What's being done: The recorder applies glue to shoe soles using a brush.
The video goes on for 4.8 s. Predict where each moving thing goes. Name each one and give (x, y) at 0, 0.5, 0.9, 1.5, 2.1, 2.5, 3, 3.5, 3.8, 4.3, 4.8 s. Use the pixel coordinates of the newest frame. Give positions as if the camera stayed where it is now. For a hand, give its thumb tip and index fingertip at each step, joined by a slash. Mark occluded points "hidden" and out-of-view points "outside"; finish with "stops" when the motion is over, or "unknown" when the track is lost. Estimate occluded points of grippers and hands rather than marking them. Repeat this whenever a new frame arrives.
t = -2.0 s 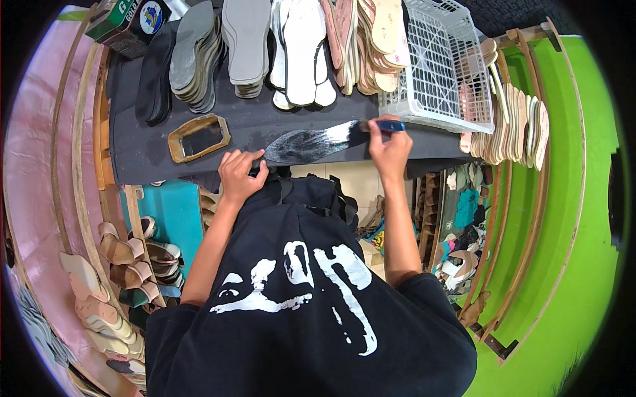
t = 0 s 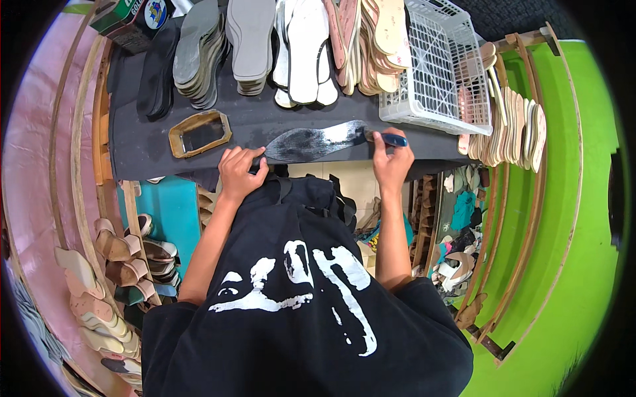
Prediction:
blue-handled glue brush: (388, 138) (325, 166) (372, 143) (301, 152) (278, 148) (339, 141) (378, 136) (379, 133) (299, 165) (328, 151) (224, 125)
left hand: (264, 158)/(264, 150) (263, 159)/(264, 150) (263, 164)/(263, 152) (267, 165)/(268, 154) (268, 165)/(266, 159) (266, 163)/(258, 165) (262, 160)/(251, 164) (260, 158)/(257, 146) (263, 157)/(259, 148) (261, 166)/(263, 157) (203, 147)/(180, 119)
right hand: (371, 136)/(378, 136) (323, 156)/(328, 154) (357, 137)/(363, 136) (307, 153)/(304, 143) (278, 149)/(281, 143) (345, 147)/(340, 134) (366, 139)/(370, 131) (359, 133)/(364, 133) (305, 165)/(305, 151) (324, 147)/(329, 144) (221, 128)/(233, 120)

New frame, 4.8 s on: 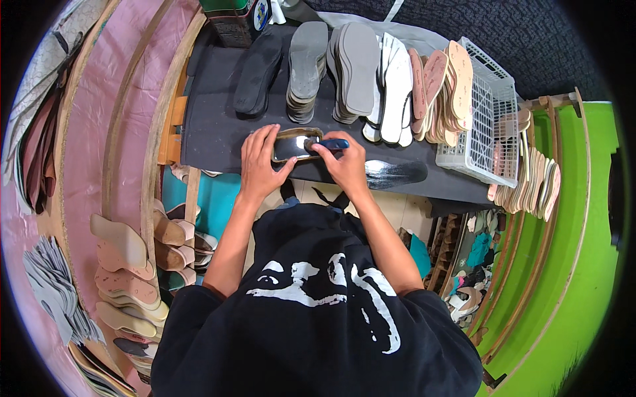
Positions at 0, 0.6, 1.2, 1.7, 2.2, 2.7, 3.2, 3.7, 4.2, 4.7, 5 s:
black shoe insole: (383, 173) (383, 173) (383, 174) (387, 174) (385, 170) (397, 169) (440, 168) (481, 156) (502, 139) (487, 90) (467, 81)
left hand: (291, 156)/(277, 127) (334, 188)/(339, 176) (345, 193)/(339, 168) (341, 187)/(337, 166) (342, 187)/(337, 168) (348, 191)/(344, 171) (370, 179)/(378, 156) (428, 146)/(425, 126) (475, 116)/(465, 97) (481, 49)/(471, 43) (465, 46)/(460, 43)
right hand: (318, 145)/(328, 141) (379, 157)/(386, 147) (416, 187)/(421, 165) (426, 187)/(433, 163) (432, 169)/(400, 164) (442, 173)/(409, 160) (484, 192)/(466, 184) (525, 191)/(510, 170) (524, 176)/(514, 164) (500, 143)/(488, 133) (473, 131)/(459, 120)

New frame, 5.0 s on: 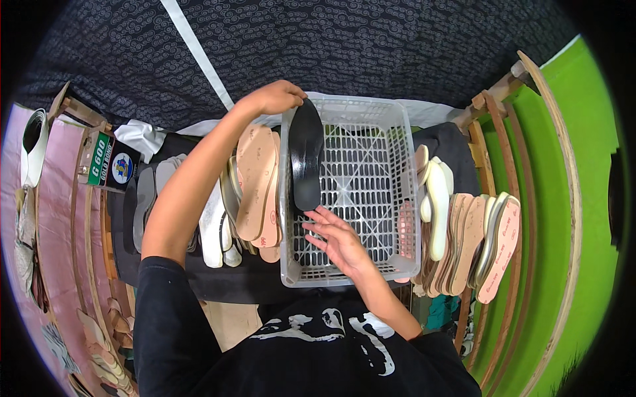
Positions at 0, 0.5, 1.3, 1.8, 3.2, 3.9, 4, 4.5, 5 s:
black shoe insole: (306, 154) (305, 160) (300, 165) stops
black shoe insole: (129, 218) (129, 218) (129, 218) (129, 218) (129, 218) (130, 221) (129, 225) (139, 265) (188, 297)
left hand: (299, 103)/(303, 98) (293, 120)/(307, 109) (237, 169)/(243, 149) (222, 274)/(220, 267) (145, 253)/(129, 236) (125, 242)/(135, 232) (121, 239)/(136, 231) (121, 243)/(137, 231) (152, 296)/(168, 288)
right hand: (317, 224)/(314, 207) (303, 229)/(309, 212) (307, 228)/(311, 203) (221, 282)/(216, 276) (144, 282)/(135, 253) (141, 248)/(141, 250) (141, 250)/(141, 253) (165, 294)/(163, 292) (249, 290)/(246, 290)

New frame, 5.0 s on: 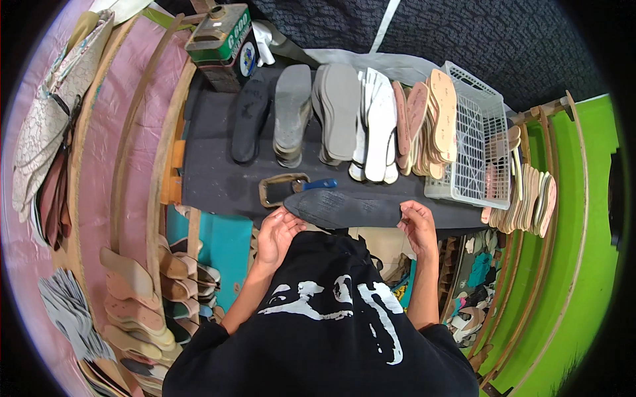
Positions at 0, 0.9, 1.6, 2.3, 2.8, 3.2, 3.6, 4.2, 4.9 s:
blue-handled glue brush: (315, 185) (315, 185) (313, 185) (297, 198) (376, 210) (381, 212) (350, 230) (378, 218) (374, 228)
black shoe insole: (344, 210) (362, 206) stops
left hand: (277, 212)/(298, 203) (303, 212)/(300, 202) (286, 204)/(275, 172) (289, 207)/(280, 175) (311, 232)/(318, 207) (330, 225)/(339, 200) (326, 221)/(333, 206) (325, 221)/(328, 212) (310, 225)/(318, 217)
right hand: (403, 207)/(400, 207) (393, 218)/(403, 196) (309, 182)/(311, 179) (297, 201)/(300, 193) (374, 204)/(375, 204) (370, 207)/(375, 206) (352, 221)/(355, 218) (367, 214)/(372, 214) (366, 223)/(369, 223)

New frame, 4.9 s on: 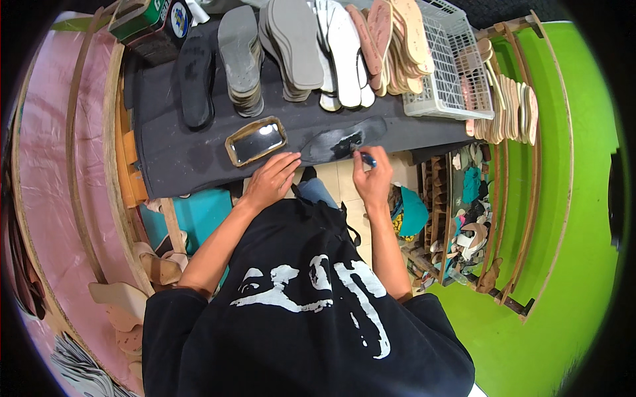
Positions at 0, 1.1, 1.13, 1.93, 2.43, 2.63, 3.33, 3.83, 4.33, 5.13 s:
blue-handled glue brush: (365, 157) (318, 160) (324, 160) (328, 158) (332, 143) (332, 139) (324, 144) (367, 126) (360, 131) (397, 119)
right hand: (353, 155)/(357, 153) (308, 158)/(311, 158) (312, 156)/(316, 156) (317, 155)/(320, 156) (318, 142)/(322, 142) (319, 137)/(323, 137) (313, 138)/(317, 137) (355, 120)/(359, 122) (355, 125)/(358, 128) (389, 115)/(393, 117)

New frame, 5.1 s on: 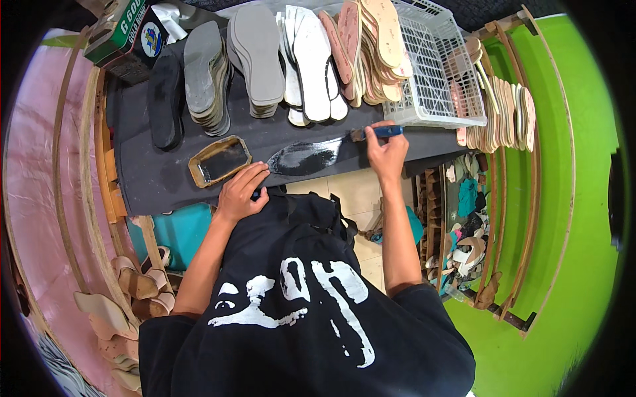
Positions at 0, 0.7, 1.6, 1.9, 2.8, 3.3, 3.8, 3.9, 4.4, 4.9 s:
blue-handled glue brush: (378, 132) (331, 151) (327, 152) (307, 165) (390, 140) (383, 155) (386, 152) (389, 146) (388, 147) (383, 154)
right hand: (367, 128)/(371, 130) (321, 149)/(327, 146) (317, 150)/(321, 151) (301, 162)/(306, 160) (379, 135)/(384, 135) (374, 155)/(378, 151) (378, 151)/(382, 148) (380, 145)/(384, 142) (378, 144)/(381, 142) (371, 151)/(375, 151)

